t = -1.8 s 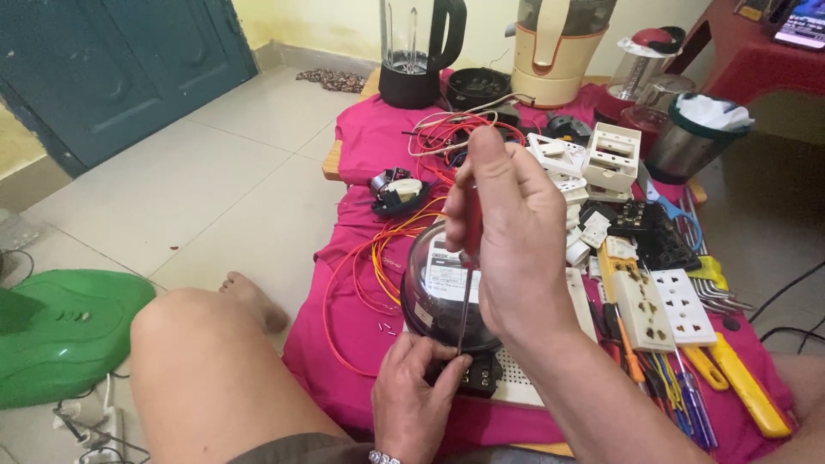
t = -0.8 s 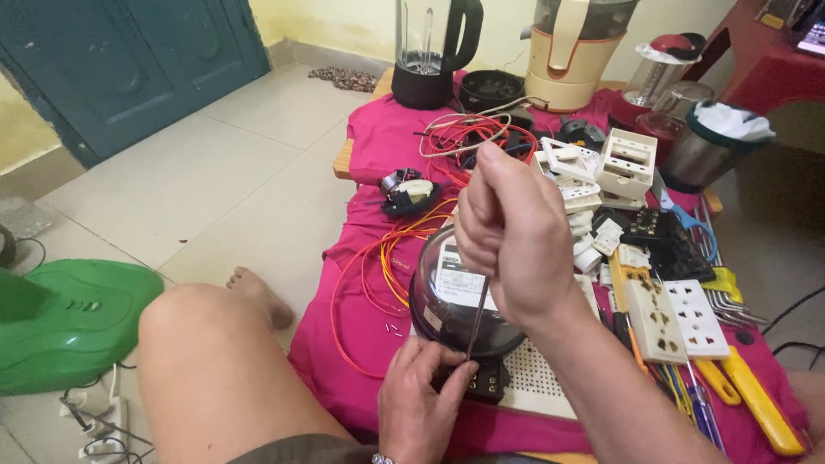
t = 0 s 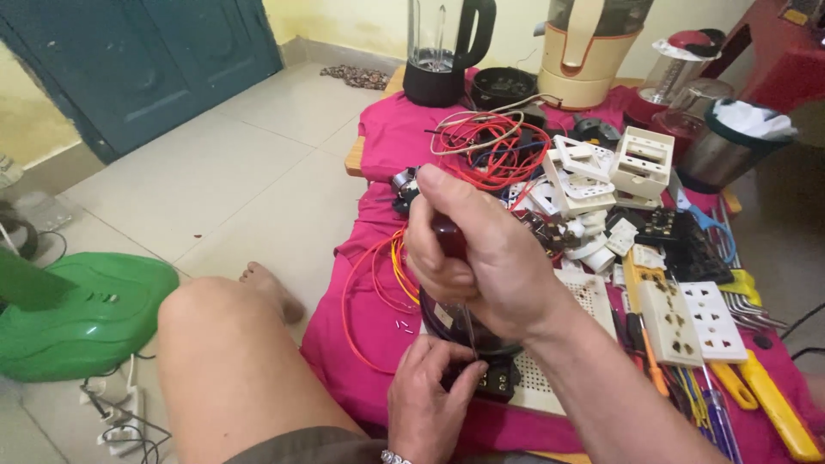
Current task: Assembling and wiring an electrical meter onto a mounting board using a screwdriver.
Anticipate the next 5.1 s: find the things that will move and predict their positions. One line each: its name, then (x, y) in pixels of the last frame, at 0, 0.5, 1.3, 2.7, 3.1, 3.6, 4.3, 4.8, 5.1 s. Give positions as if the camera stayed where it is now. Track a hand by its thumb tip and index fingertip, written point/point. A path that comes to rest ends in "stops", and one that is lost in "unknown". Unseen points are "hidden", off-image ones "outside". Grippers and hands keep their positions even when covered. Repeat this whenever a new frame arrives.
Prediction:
red-handled screwdriver: (454, 258) (674, 201) (624, 358) stops
large yellow and red screwdriver: (761, 384) (761, 384) (761, 384) outside outside (798, 355) (704, 240) (580, 163) (591, 130)
electric meter on white perforated board: (458, 309) (482, 292) stops
left hand: (478, 370)/(468, 362) (474, 369)/(465, 366) (476, 366)/(468, 363) (476, 368)/(468, 365) (474, 371)/(467, 367) (477, 369)/(470, 365) (427, 225)/(432, 219) (455, 198)/(468, 232) (461, 203)/(470, 235)
right hand: (432, 175)/(439, 261) (790, 86)/(691, 128) (601, 397)/(578, 378) (823, 402)/outside outside (812, 363)/(815, 353) (759, 248)/(770, 215) (564, 182)/(571, 176) (562, 169)/(568, 168)

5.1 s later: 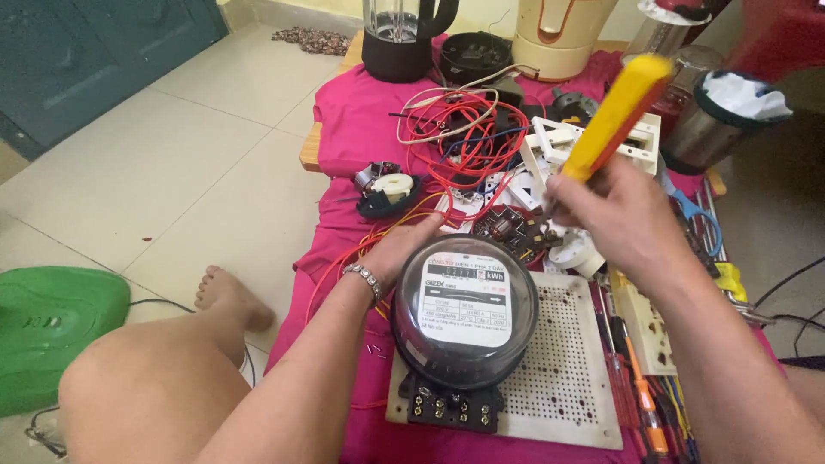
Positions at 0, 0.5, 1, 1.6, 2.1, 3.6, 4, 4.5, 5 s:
large yellow and red screwdriver: (596, 144) (566, 104) (555, 102) (539, 102) (541, 100) (486, 105) (480, 84) (461, 95) (466, 94)
left hand: (437, 214)/(450, 245) (447, 248)/(458, 245) (449, 245)/(457, 249) (450, 250)/(458, 244) (455, 247)/(461, 247) (458, 231)/(472, 237) (460, 226)/(463, 230) (461, 226)/(463, 233) (461, 225)/(462, 237)
right hand: (555, 182)/(562, 175) (524, 146)/(528, 139) (516, 151)/(521, 141) (498, 154)/(510, 139) (499, 149)/(512, 137) (468, 166)/(462, 151) (450, 139)/(462, 113) outside/(446, 29) outside/(433, 31)

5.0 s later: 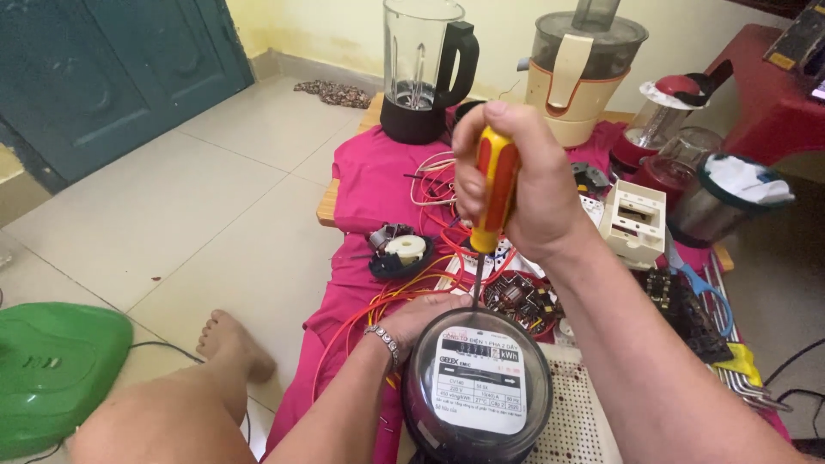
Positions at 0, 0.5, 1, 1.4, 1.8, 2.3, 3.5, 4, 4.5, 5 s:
large yellow and red screwdriver: (490, 213) (456, 227) (493, 211) (599, 216) (744, 338) (743, 392) (787, 419) (732, 421) (749, 438) (749, 438)
left hand: (472, 296)/(472, 306) (461, 290)/(471, 315) (457, 286)/(469, 314) (448, 287)/(460, 311) (424, 302)/(439, 309) (395, 337)/(413, 334) (371, 371)/(383, 354) (369, 377)/(372, 368) (373, 438)/(367, 420) (377, 430)/(377, 417)
right hand: (493, 99)/(456, 142) (452, 112)/(418, 180) (490, 106)/(486, 129) (602, 171)/(609, 181) (800, 338)/(766, 339) (815, 414)/(773, 394) (821, 440)/outside (737, 423)/(771, 427) (647, 429)/(649, 407) outside/(577, 460)

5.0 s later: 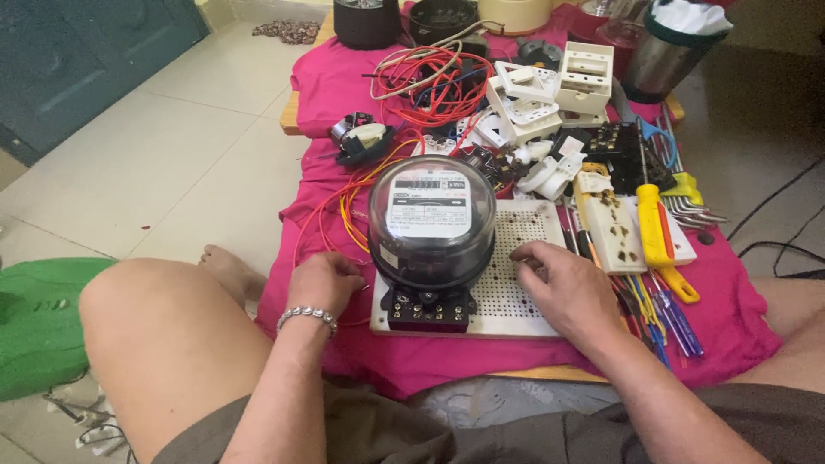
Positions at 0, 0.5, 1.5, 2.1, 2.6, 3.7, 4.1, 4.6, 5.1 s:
left hand: (357, 285)/(356, 277) (356, 287)/(353, 280) (357, 290)/(360, 282) (360, 288)/(360, 282) (354, 287)/(352, 281) (550, 264)/(549, 262) (572, 260)/(579, 264) (588, 261)/(600, 258) (587, 282)/(590, 274)
right hand: (523, 270)/(516, 260) (529, 267)/(514, 258) (502, 280)/(495, 273) (505, 279)/(497, 272) (503, 279)/(496, 272) (545, 263)/(531, 270) (588, 244)/(581, 250) (744, 231)/(731, 246) (744, 224)/(722, 245)

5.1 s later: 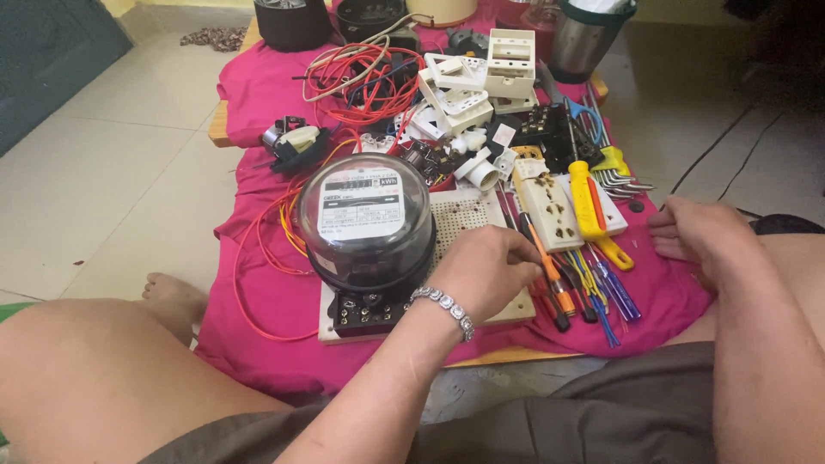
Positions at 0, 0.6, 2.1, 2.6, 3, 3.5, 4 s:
left hand: (526, 274)/(530, 265) (532, 283)/(535, 276) (529, 299)/(530, 291) (527, 300)/(526, 293) (526, 302)/(527, 296) (529, 303)/(528, 297) (522, 301)/(524, 292)
right hand: (672, 202)/(655, 223) (668, 201)/(651, 212) (651, 236)/(659, 240) (642, 241)/(660, 252) (649, 237)/(661, 247) (621, 275)/(613, 269) (620, 248)/(621, 248)

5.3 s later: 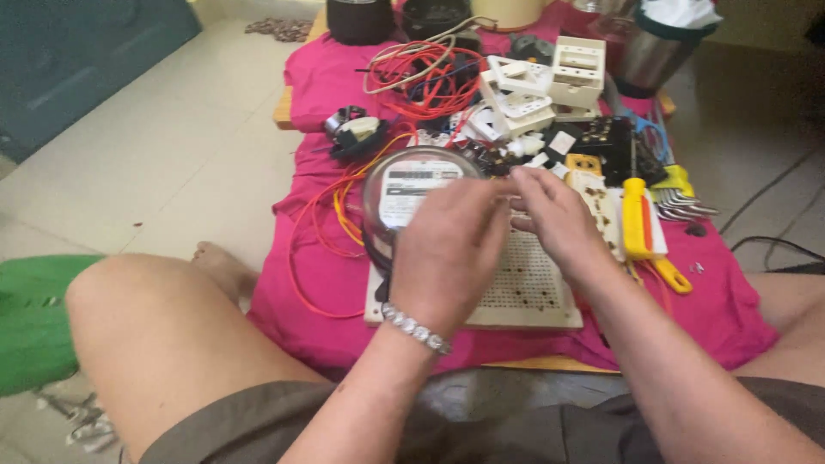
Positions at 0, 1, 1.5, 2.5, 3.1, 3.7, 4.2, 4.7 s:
electric meter on white perforated board: (415, 209) (417, 219) (422, 207) (385, 217) (403, 210) (419, 184) (411, 171) (417, 181)
left hand: (500, 209)/(519, 191) (364, 245)/(361, 265) (365, 225)/(378, 266) (345, 266)/(365, 284) (374, 261)/(409, 276) (412, 250)/(477, 239) (485, 223)/(539, 246) (411, 271)/(422, 275)
right hand: (514, 169)/(510, 169) (442, 152)/(430, 170) (457, 138)/(444, 156) (390, 123)/(402, 153) (409, 142)/(422, 134) (398, 159)/(427, 111) (410, 175)/(414, 115) (419, 197)/(420, 129)

